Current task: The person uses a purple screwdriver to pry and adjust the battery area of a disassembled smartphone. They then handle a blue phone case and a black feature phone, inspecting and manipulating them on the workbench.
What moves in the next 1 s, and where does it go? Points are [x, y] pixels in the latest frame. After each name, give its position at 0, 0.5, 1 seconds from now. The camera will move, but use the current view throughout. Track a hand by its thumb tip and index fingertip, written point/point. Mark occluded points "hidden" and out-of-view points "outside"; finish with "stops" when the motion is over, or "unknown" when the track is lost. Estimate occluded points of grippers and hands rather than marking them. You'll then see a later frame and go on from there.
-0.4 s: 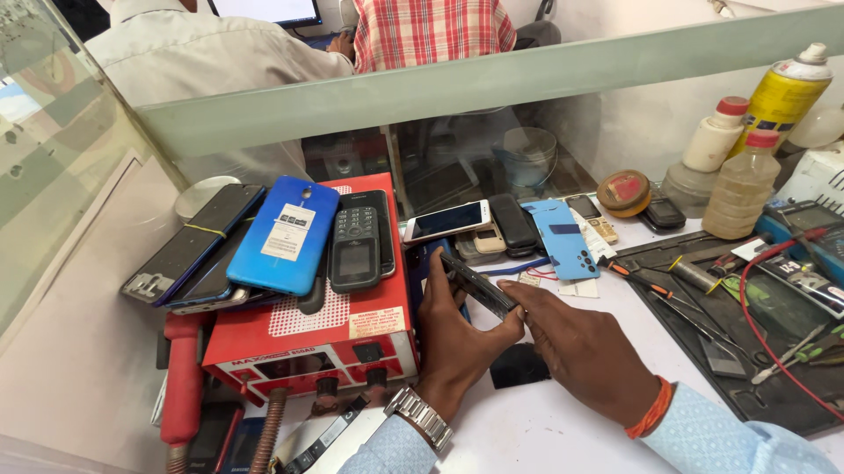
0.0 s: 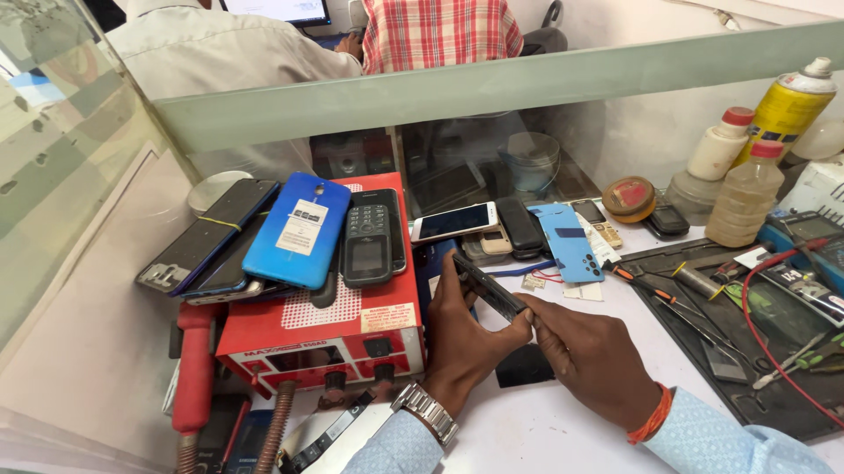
black disassembled smartphone: [489, 288] [486, 287] [472, 278]
left hand: [528, 313]/[463, 246] [524, 306]/[452, 248] [510, 298]/[441, 250]
right hand: [534, 326]/[524, 292] [538, 319]/[525, 293] [533, 327]/[525, 314]

